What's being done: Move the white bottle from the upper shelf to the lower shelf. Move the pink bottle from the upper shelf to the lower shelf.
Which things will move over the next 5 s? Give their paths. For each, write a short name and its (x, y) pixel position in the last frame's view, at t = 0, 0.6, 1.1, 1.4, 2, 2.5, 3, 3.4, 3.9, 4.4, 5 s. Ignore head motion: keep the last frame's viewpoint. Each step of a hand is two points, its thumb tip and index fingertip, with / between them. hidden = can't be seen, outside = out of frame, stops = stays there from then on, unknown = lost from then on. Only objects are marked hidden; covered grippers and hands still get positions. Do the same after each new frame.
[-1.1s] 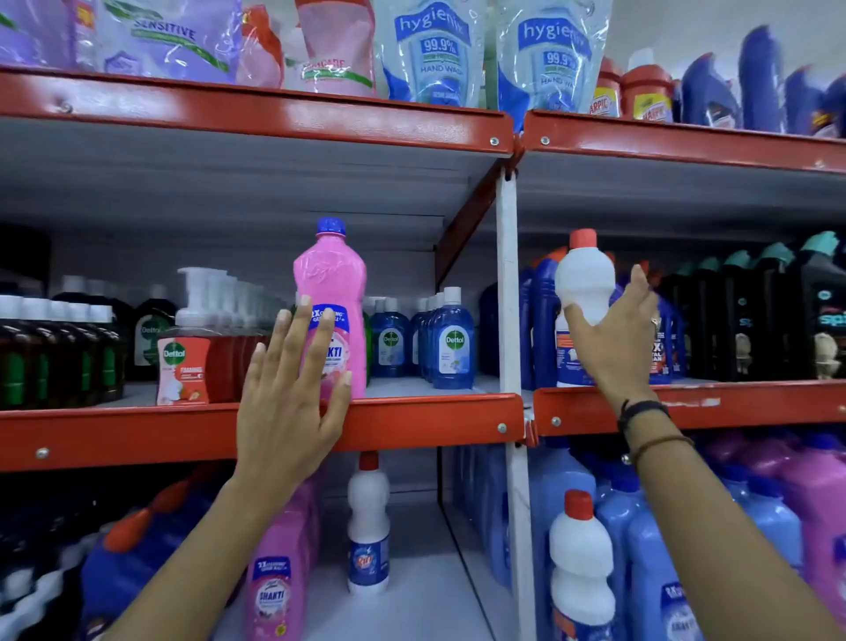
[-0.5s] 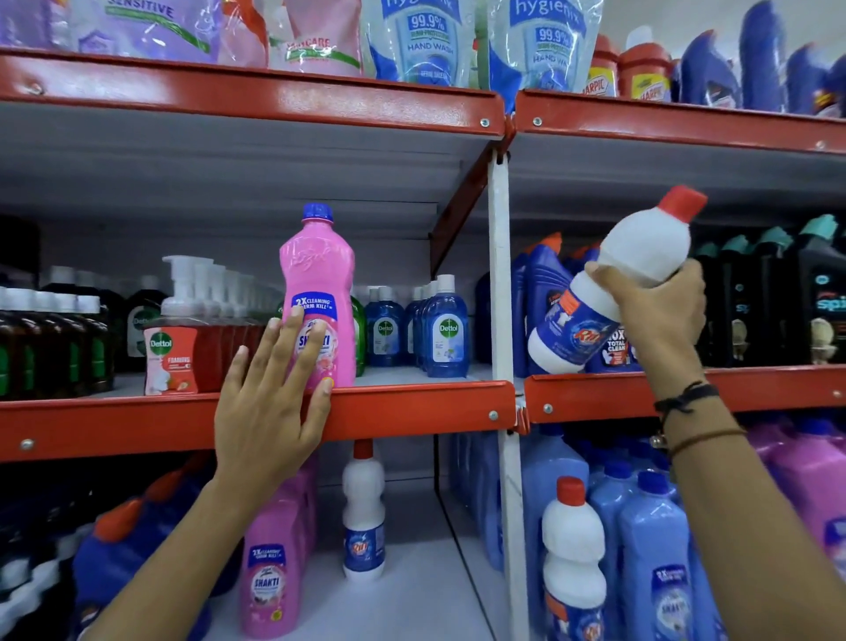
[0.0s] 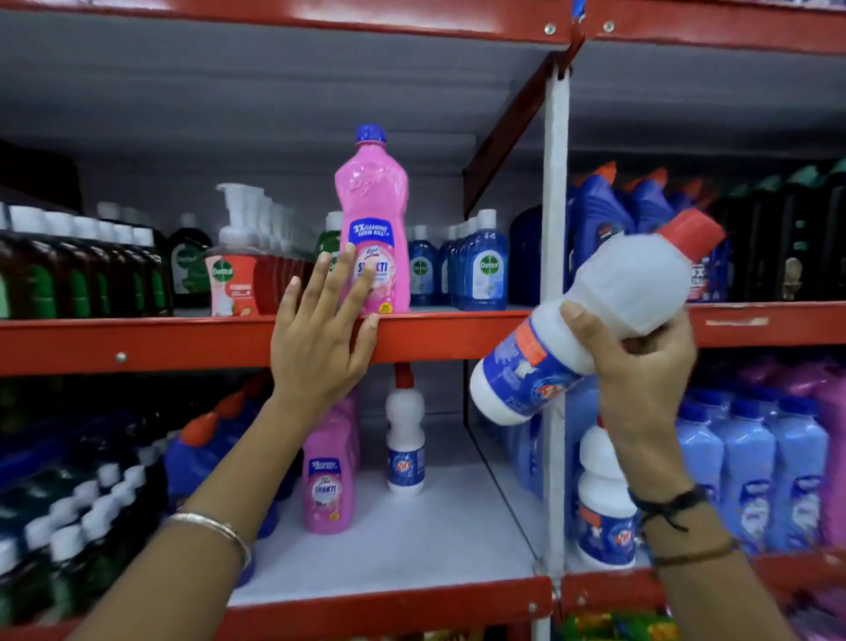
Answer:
white bottle with red cap: (595, 319) (411, 460) (405, 453) stops
white bottle with red cap: (605, 493) (605, 493) (605, 493) (605, 493) (607, 484) (537, 464) (412, 487) (406, 489) stops
pink bottle with blue cap: (373, 222) (373, 222) (373, 222) (373, 222) (373, 222) (373, 222) (373, 222) (373, 222) (373, 222) (380, 216) (371, 370)
left hand: (370, 313)/(364, 264) (367, 317)/(362, 268) (369, 317)/(363, 267) (368, 316)/(365, 266) (365, 316)/(361, 266) (364, 316)/(359, 267) (367, 316)/(361, 268) (367, 318)/(361, 269) (268, 316)/(260, 265) (265, 320)/(259, 270) (264, 320)/(261, 272)
right hand: (574, 305)/(621, 281) (381, 458)/(428, 426) (377, 446)/(420, 431) (452, 433)/(478, 418) (582, 476)/(628, 461) (511, 444)/(584, 441) (386, 480)/(437, 457) (381, 478)/(433, 456) (362, 304)/(420, 273) (329, 257)/(402, 243) (271, 426)/(380, 384)

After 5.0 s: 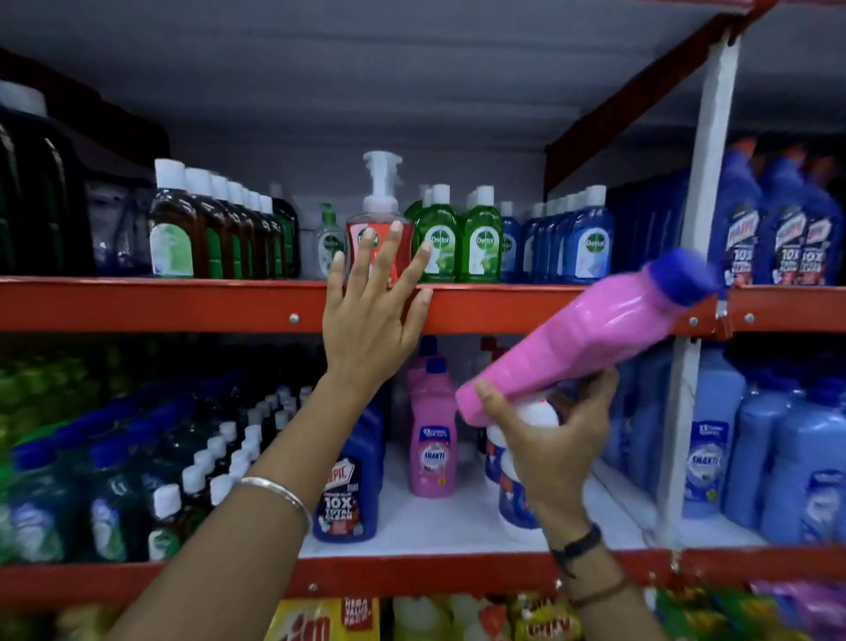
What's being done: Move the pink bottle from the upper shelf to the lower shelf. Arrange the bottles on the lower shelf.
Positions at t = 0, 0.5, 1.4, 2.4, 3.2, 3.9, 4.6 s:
pink bottle with blue cap: (582, 337) (438, 456) stops
left hand: (425, 287)/(420, 241) (425, 286)/(422, 240) (495, 422)/(490, 380) (531, 473)/(521, 446) (418, 468)/(412, 433) (342, 504)/(343, 453) (287, 481)/(311, 440)
right hand: (486, 386)/(565, 352) (397, 483)/(463, 452) (570, 456)/(573, 443) (591, 463)/(546, 470) (499, 467)/(462, 456) (442, 506)/(422, 468) (392, 470)/(377, 457)

